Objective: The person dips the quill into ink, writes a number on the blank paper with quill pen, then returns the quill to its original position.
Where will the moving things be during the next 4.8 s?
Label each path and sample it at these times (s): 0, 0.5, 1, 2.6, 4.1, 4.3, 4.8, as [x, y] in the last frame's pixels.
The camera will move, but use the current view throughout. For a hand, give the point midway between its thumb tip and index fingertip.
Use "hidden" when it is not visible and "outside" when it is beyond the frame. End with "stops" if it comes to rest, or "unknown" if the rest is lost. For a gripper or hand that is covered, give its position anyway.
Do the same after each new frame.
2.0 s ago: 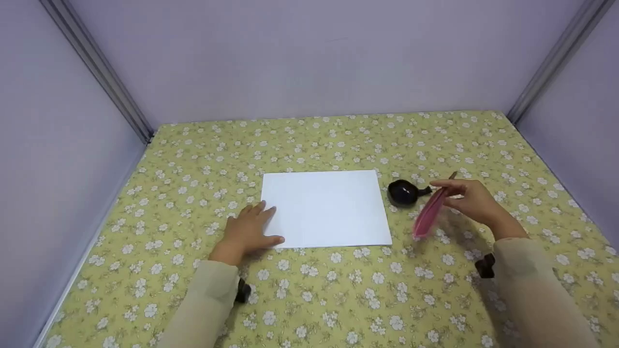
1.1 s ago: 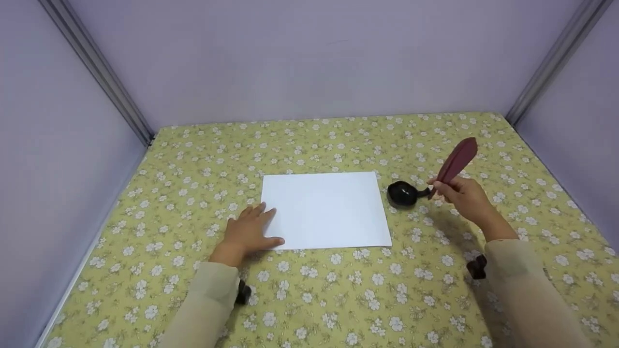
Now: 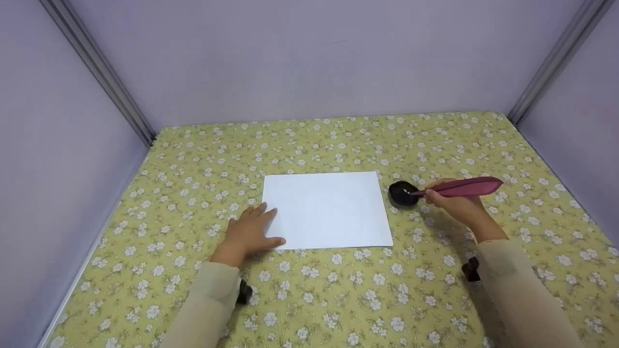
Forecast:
maroon feather quill pen: [458, 189] [452, 190] [453, 189] hidden [379, 181] [377, 182] [374, 187]

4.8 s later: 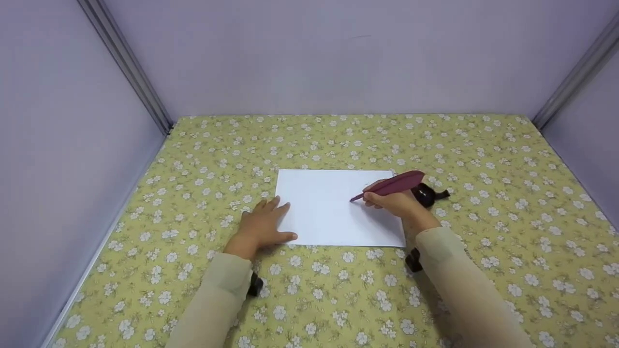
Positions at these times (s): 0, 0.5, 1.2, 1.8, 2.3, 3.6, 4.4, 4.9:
maroon feather quill pen: [390, 187] [389, 190] [389, 199] [396, 206] [405, 210] [426, 207] [423, 200] [417, 195]
right hand: [364, 193] [362, 200] [363, 211] [369, 219] [378, 224] [396, 214] [394, 206] [388, 201]

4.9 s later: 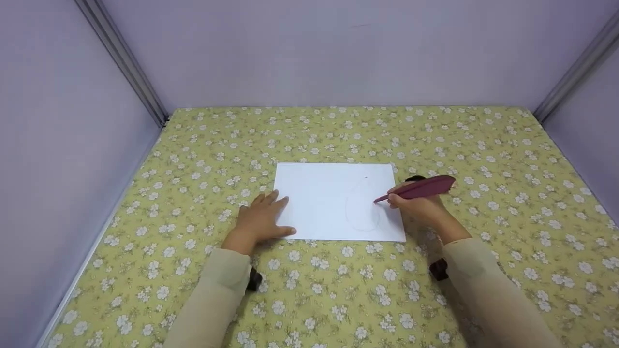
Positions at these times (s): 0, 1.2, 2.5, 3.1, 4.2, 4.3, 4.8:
maroon feather quill pen: [417, 189] [401, 184] [391, 188] [390, 189] [417, 171] [420, 170] [436, 170]
right hand: [388, 194] [374, 190] [363, 197] [361, 198] [379, 161] [383, 159] [401, 155]

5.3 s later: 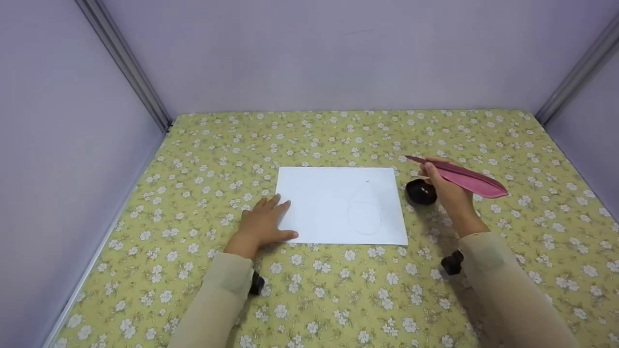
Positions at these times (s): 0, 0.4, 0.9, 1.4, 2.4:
maroon feather quill pen: [458, 176] [477, 180] [483, 186] [462, 207] [451, 228]
right hand: [423, 161] [442, 166] [451, 176] [442, 195] [439, 216]

